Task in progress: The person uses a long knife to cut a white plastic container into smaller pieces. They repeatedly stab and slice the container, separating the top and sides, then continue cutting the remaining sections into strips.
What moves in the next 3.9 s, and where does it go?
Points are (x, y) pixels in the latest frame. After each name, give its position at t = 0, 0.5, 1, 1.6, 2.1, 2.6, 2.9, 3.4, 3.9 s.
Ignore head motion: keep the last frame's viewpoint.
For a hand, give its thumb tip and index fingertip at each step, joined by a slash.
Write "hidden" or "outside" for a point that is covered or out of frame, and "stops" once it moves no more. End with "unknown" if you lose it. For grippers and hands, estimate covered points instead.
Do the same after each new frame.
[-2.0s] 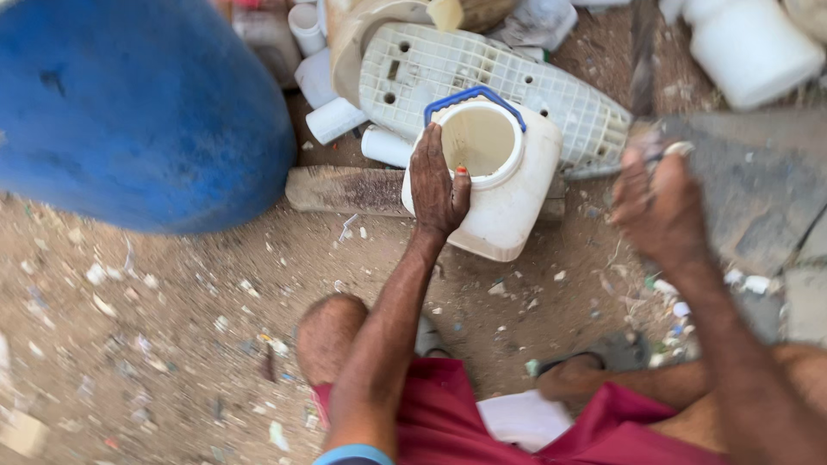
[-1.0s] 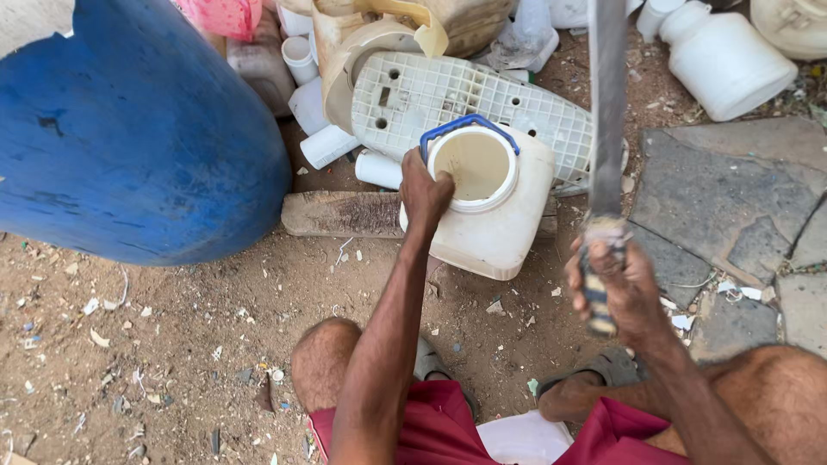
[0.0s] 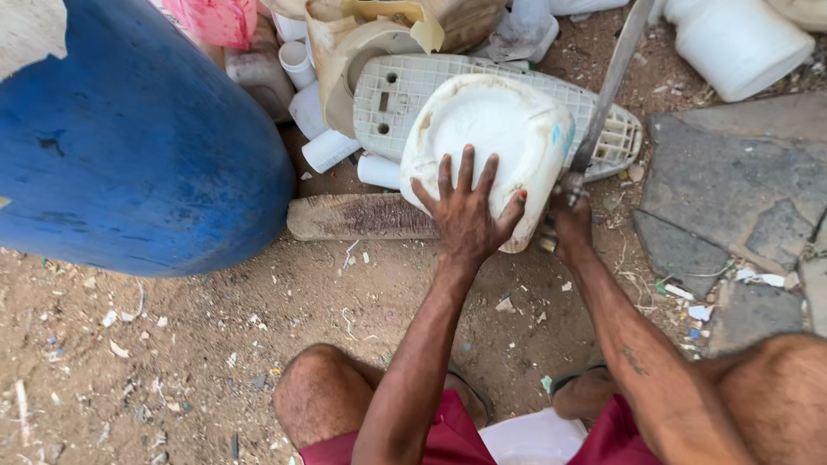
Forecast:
white square plastic container: (486, 158) (421, 197) (420, 202) (428, 198) (427, 187) (424, 187) (427, 198) (416, 191) (412, 191)
long machete knife: (601, 114) (552, 183) (527, 221) (519, 207) (543, 253) (513, 218) (517, 220) (541, 180) (539, 127)
blue plastic carry handle: (501, 204) (507, 220) (519, 212) (524, 216) (517, 216) (515, 214) (513, 226) (503, 214) (501, 175)
left hand: (515, 197)/(491, 159) (410, 211)/(349, 185) (390, 208)/(330, 184) (407, 203)/(344, 175) (405, 198)/(346, 174) (407, 200)/(347, 173) (411, 203)/(350, 180) (401, 206)/(340, 180) (376, 216)/(323, 206)
right hand: (550, 184)/(549, 184) (538, 256)/(541, 262) (532, 284)/(528, 293) (530, 272)/(536, 274) (542, 287)/(548, 294) (517, 276)/(518, 287) (519, 278)/(529, 284) (512, 257)/(518, 261) (501, 194)/(509, 189)

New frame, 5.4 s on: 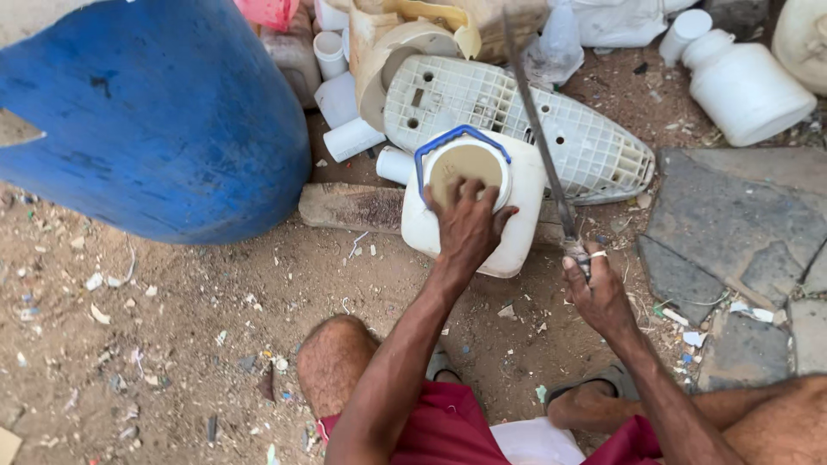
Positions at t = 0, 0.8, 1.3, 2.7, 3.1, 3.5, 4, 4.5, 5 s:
white square plastic container: (476, 207) (484, 198) (487, 196) (492, 224) (490, 232) (509, 222) (503, 218) (481, 179) (490, 186)
long machete knife: (547, 161) (526, 161) (528, 153) (576, 151) (594, 185) (579, 295) stops
blue plastic carry handle: (459, 130) (477, 114) (480, 113) (462, 192) (432, 245) (467, 259) (606, 197) (615, 218) (756, 301)
left hand: (517, 211)/(497, 186) (495, 214)/(424, 168) (497, 209)/(429, 167) (507, 190)/(520, 174) (468, 193)/(451, 182) (487, 200)/(463, 183) (545, 235)/(532, 212) (442, 137)/(436, 148) (456, 166)/(448, 163)
right hand: (571, 256)/(575, 249) (562, 248)/(571, 236) (553, 240)/(566, 231) (546, 263)/(556, 262) (559, 273)/(571, 277) (481, 310)/(505, 274) (587, 230)/(570, 221) (645, 218)/(621, 220) (749, 277)/(743, 281)

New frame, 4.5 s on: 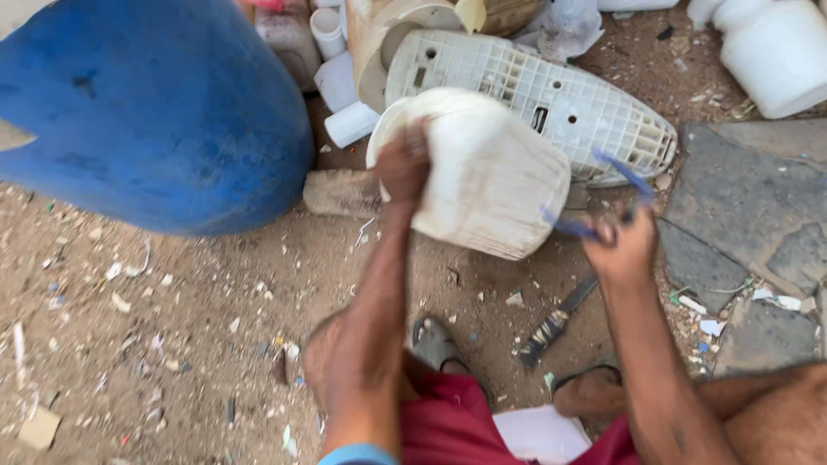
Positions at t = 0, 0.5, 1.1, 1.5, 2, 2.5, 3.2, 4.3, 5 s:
white square plastic container: (473, 173) (481, 181) (433, 218) (424, 216) (453, 176) (468, 168) (496, 178) (506, 176) (542, 185)
long machete knife: (579, 294) (579, 294) (579, 294) (579, 294) (588, 273) (618, 254) (602, 201) (564, 250) (586, 323)
blue plastic carry handle: (618, 207) (771, 287) (679, 242) hidden hidden hidden hidden hidden hidden
left hand: (429, 131)/(424, 142) (444, 162)/(436, 158) (452, 236)/(444, 220) (427, 215)/(426, 203) (465, 209)/(459, 195) (468, 185)/(465, 172) (484, 189)/(422, 155) (485, 199)/(430, 155) (491, 218)/(451, 172)
right hand: (650, 206)/(624, 209) (765, 262)/(758, 266) (681, 266)/(691, 251) (750, 265)/(764, 270) (528, 342)/(541, 350) (590, 323)/(587, 332) (594, 336)/(621, 327) (603, 339)/(628, 317) (625, 363)/(647, 382)

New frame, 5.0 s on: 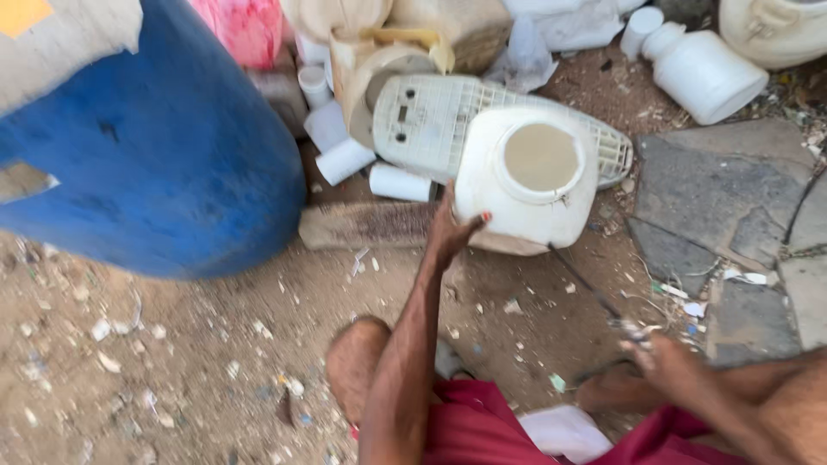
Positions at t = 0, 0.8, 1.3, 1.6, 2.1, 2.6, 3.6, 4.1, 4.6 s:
white square plastic container: (527, 178) (541, 102) (475, 184) (483, 159) (552, 151) (517, 92) (471, 99) (478, 150) (475, 157)
long machete knife: (584, 284) (634, 159) (537, 208) (558, 182) (619, 187) (605, 123) (539, 79) (549, 153) (555, 157)
left hand: (485, 210)/(444, 174) (569, 118)/(545, 112) (478, 175)/(467, 159) (494, 146)/(483, 142) (572, 171)/(570, 152) (544, 94)/(527, 93) (452, 42)/(447, 40) (466, 92)/(461, 93) (503, 159)/(467, 94)
right hand: (618, 336)/(640, 352) (644, 295)/(658, 297) (571, 293)/(585, 297) (596, 295)/(607, 299) (634, 307)/(650, 317) (620, 249)/(642, 254) (606, 265)/(618, 264) (560, 267)/(567, 267) (585, 279)/(601, 282)

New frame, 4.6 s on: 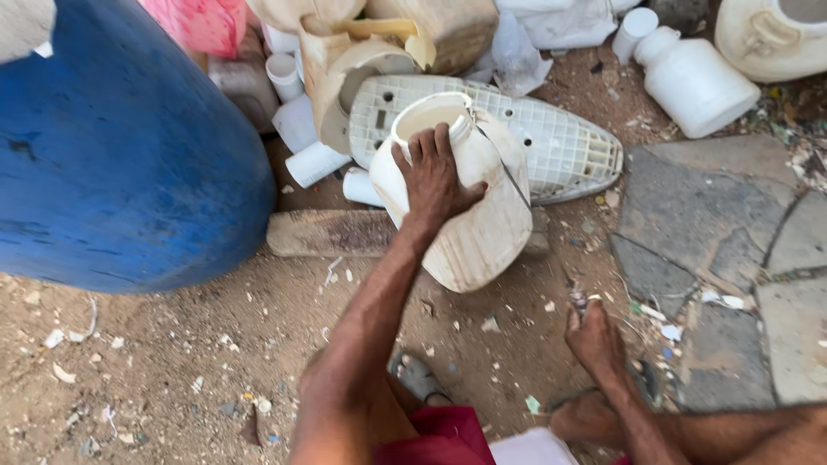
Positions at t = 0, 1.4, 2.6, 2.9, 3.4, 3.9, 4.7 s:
white square plastic container: (455, 191) (465, 181) (470, 171) (469, 170) (468, 174) (469, 173) (468, 191)
long machete knife: (532, 213) (575, 259) (743, 256) (641, 247) (621, 198) (639, 267) (575, 260)
left hand: (484, 192)/(444, 126) (486, 129)/(448, 87) (477, 96)/(458, 84) (458, 89)/(449, 80) (443, 101)/(433, 94) (448, 85)/(440, 80) (461, 114)/(454, 108)
right hand: (573, 311)/(589, 313) (610, 338)/(626, 340) (656, 293)/(653, 284) (642, 287)/(656, 293) (660, 311)/(678, 322) (639, 295)/(662, 308) (619, 374)/(633, 384)

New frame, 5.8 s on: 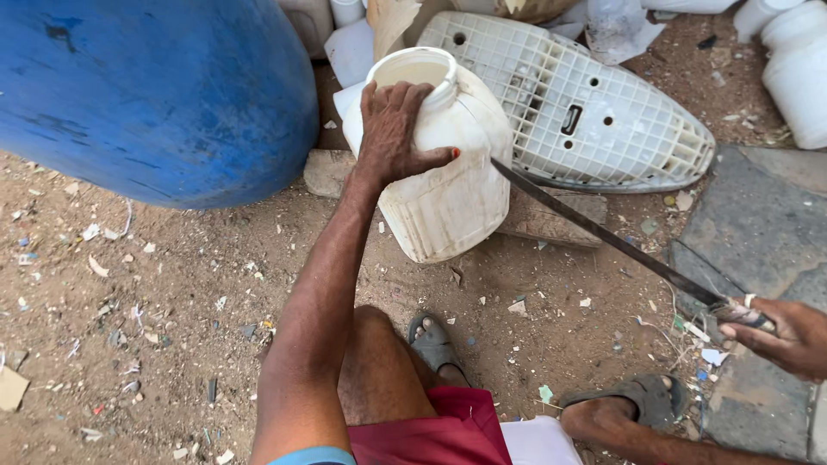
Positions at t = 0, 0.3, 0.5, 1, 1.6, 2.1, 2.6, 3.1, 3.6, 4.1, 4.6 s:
white square plastic container: (430, 155) (432, 153) (457, 158) (437, 129) (465, 133) (501, 161) (468, 192) (661, 194) (630, 126) (574, 199) (503, 196)
long machete knife: (614, 242) (571, 222) (489, 281) (546, 198) (608, 237) (567, 248) (578, 323) (652, 323) (664, 306) (601, 304) (568, 276)
left hand: (456, 161)/(435, 87) (466, 119)/(423, 85) (516, 118)/(478, 86) (493, 108)/(450, 39) (520, 109)/(499, 114) (526, 195)/(496, 135) (516, 172)/(487, 182) (757, 219)/(724, 163) (667, 142)/(659, 96) (564, 177)/(572, 136) (568, 160)/(542, 151)
right hand: (720, 331)/(722, 325) (632, 328)/(613, 316) (462, 332)/(468, 339) (573, 289)/(581, 292) (636, 330)/(641, 329) (578, 320)/(584, 331) (577, 347)/(585, 355) (634, 394)/(645, 400) (647, 351)/(645, 365) (615, 393)/(623, 404) (586, 356)/(599, 368)

